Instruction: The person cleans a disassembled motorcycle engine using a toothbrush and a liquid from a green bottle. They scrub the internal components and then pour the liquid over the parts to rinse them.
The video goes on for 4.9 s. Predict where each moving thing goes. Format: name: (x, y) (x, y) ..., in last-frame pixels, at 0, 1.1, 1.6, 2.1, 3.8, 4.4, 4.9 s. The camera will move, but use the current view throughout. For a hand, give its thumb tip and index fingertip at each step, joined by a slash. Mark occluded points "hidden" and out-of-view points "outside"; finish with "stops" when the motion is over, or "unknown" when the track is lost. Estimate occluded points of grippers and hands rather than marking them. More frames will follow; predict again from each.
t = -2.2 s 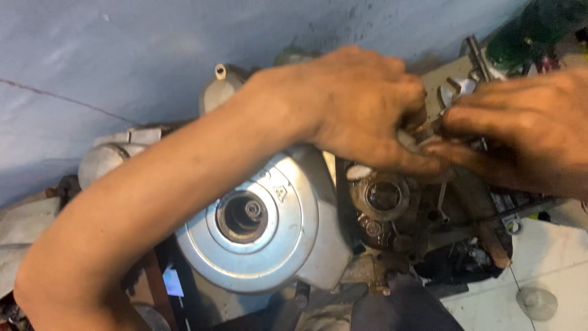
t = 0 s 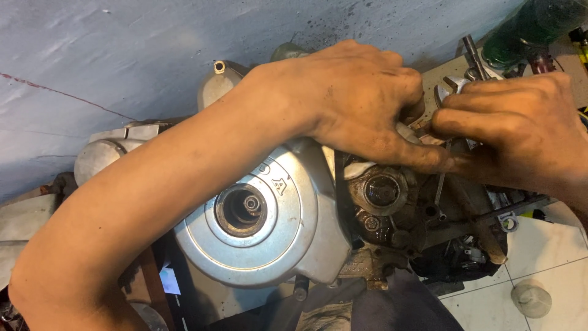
white and pink toothbrush: (439, 143) (470, 136) (485, 127) (453, 145) (450, 163) (437, 164) (462, 182)
small clear spray bottle: (395, 121) hidden hidden (389, 119) (380, 140) (379, 132) (364, 108)
left hand: (441, 177)/(383, 133) (435, 169)/(386, 139) (443, 173)/(382, 122) (433, 165)/(396, 106) (369, 194)/(397, 147) (375, 175)/(395, 116) (360, 146)/(379, 94)
right hand: (444, 168)/(451, 127) (474, 168)/(479, 133) (473, 170)/(453, 140) (456, 168)/(467, 140) (442, 177)/(465, 161) (427, 178)/(456, 165) (449, 186)/(488, 191)

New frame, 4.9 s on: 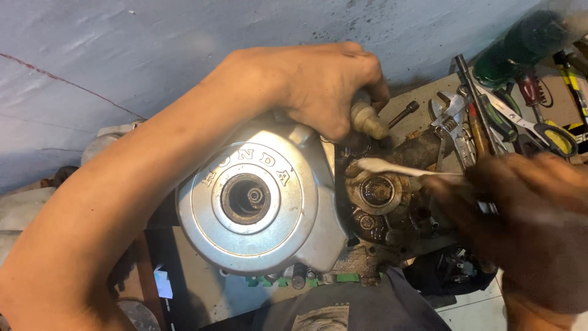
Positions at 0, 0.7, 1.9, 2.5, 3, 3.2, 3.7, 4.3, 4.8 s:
white and pink toothbrush: (450, 177) (462, 131) (434, 146) (454, 157) (438, 149) (446, 135) (457, 156) (441, 179) (438, 182)
small clear spray bottle: (361, 110) (370, 116) (375, 125) (368, 120) (370, 122) (374, 121) (375, 126) (376, 130) (378, 142)
left hand: (357, 143)/(376, 98) (349, 133)/(381, 102) (368, 154)/(387, 115) (358, 154)/(382, 109) (354, 143)/(384, 106) (360, 145)/(383, 104) (356, 149)/(388, 112) (364, 156)/(394, 121) (358, 160)/(382, 138)
right hand: (439, 181)/(474, 185) (449, 140)/(472, 121) (418, 158)/(447, 142) (440, 166)/(477, 160) (417, 156)/(452, 145) (440, 143)/(466, 132) (447, 170)/(470, 160) (410, 185)/(427, 167) (406, 193)/(396, 171)

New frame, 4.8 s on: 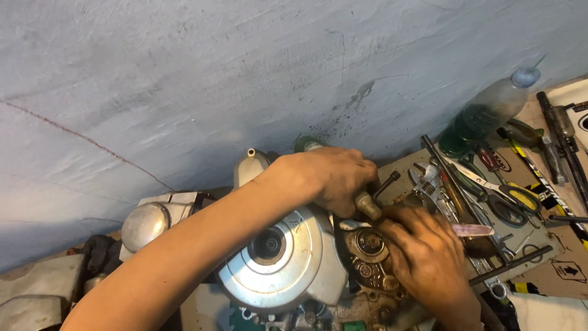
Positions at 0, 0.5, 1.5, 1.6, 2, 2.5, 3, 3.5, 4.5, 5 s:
white and pink toothbrush: (415, 227) (416, 229) (429, 220) (420, 228) (429, 238) (425, 229) (454, 205) (457, 197) (411, 195) (405, 196)
small clear spray bottle: (361, 198) (361, 198) (363, 200) (361, 201) (358, 197) (360, 192) (355, 180) (354, 176) stops
left hand: (347, 213)/(364, 194) (358, 217)/(374, 190) (358, 221)/(378, 192) (360, 224)/(379, 194) (358, 234)/(380, 185) (350, 221)/(382, 181) (354, 196)/(381, 166) (355, 196)/(373, 159) (353, 198)/(368, 179) (346, 201)/(371, 176)
right hand: (392, 239)/(380, 221) (389, 238)/(378, 219) (395, 230)/(388, 215) (392, 234)/(383, 219) (398, 241)/(384, 228) (394, 233)/(385, 220) (415, 209)/(413, 199) (428, 194)/(423, 184) (392, 198)/(390, 192) (388, 197)/(388, 191)

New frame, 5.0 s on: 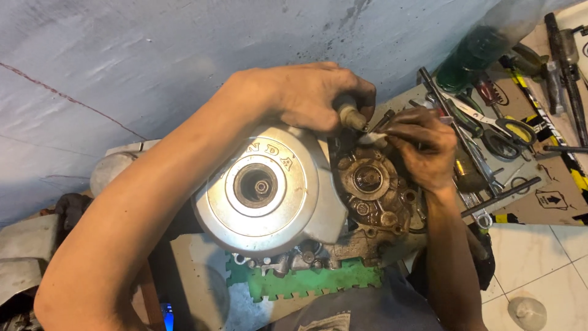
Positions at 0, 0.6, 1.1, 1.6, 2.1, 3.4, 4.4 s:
white and pink toothbrush: (406, 131) (413, 129) (428, 177) (413, 157) (433, 163) (435, 163) (470, 126)
small clear spray bottle: (346, 109) (350, 96) (354, 120) (349, 102) (343, 104) (348, 109) (350, 117)
left hand: (343, 135)/(370, 107) (349, 117)/(373, 79) (350, 143)/(379, 79) (354, 128)/(372, 75) (352, 125)/(375, 76) (355, 129)/(375, 82) (354, 136)/(377, 95)
right hand: (388, 134)/(387, 127) (399, 132)/(397, 126) (389, 165)/(393, 149) (372, 151)/(366, 134) (386, 149)/(378, 138) (387, 143)/(387, 127) (443, 123)/(426, 111)

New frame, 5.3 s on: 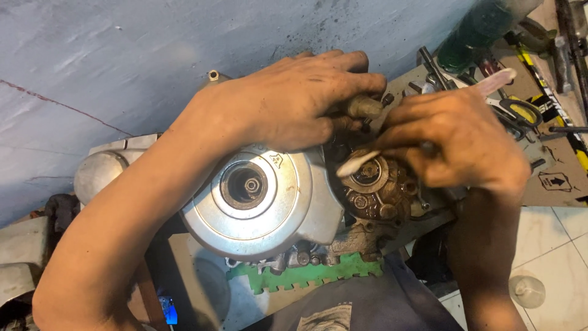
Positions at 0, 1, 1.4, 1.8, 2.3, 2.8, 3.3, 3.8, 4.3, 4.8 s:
white and pink toothbrush: (424, 124) (494, 189) (495, 181) (475, 178) (447, 182) (456, 179) (459, 171) (471, 140) (445, 137) (429, 142)
small clear spray bottle: (351, 105) (354, 79) (358, 66) (366, 73) (346, 81) (353, 81) (355, 74) (353, 74) (358, 72) (360, 66)
left hand: (350, 125)/(381, 78) (368, 113)/(389, 75) (325, 94)/outside (361, 102)/(402, 50) (370, 71)/(398, 49) (381, 112)/(349, 81) (396, 117)/(355, 74) (393, 107)/(353, 62) (402, 96)/(356, 58) (404, 95)/(352, 63)
right hand: (404, 143)/(382, 147) (442, 175)/(442, 168) (466, 167)/(465, 162) (451, 163)/(449, 156) (416, 177)/(411, 163) (430, 171)/(424, 155) (431, 162)/(429, 155) (458, 123)/(443, 112) (421, 129)/(399, 133) (412, 153)/(394, 142)

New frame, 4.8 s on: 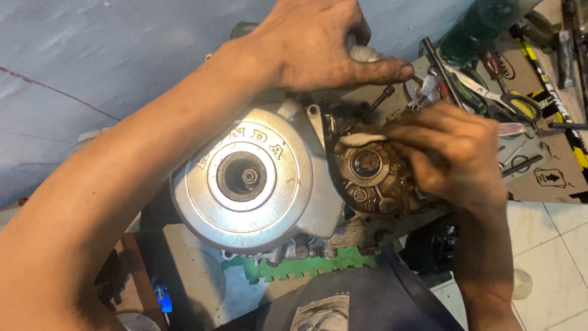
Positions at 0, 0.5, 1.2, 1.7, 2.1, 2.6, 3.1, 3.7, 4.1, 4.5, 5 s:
white and pink toothbrush: (430, 134) (471, 133) (426, 134) (444, 150) (450, 155) (453, 173) (455, 160) (430, 131) (461, 141) (480, 143) (478, 119)
small clear spray bottle: (360, 54) (359, 50) (353, 62) (355, 58) (352, 55) (350, 58) (350, 55) (345, 58) (351, 55) (349, 77) (351, 74)
left hand: (406, 85)/(351, 51) (403, 80)/(359, 47) (394, 95)/(353, 50) (401, 89)/(353, 64) (397, 86)/(351, 55) (390, 91)/(351, 48) (396, 86)/(347, 60) (391, 92)/(348, 58) (396, 87)/(352, 53) (385, 115)/(349, 74) (390, 110)/(350, 68)
right hand: (412, 146)/(393, 134) (434, 123)/(427, 118) (402, 137)/(394, 126) (434, 148)/(435, 138) (428, 145)/(427, 140) (437, 166)/(443, 165) (430, 153)/(433, 156) (401, 127)/(398, 120) (435, 131)/(433, 130) (440, 139)/(435, 132) (439, 129)/(428, 128)

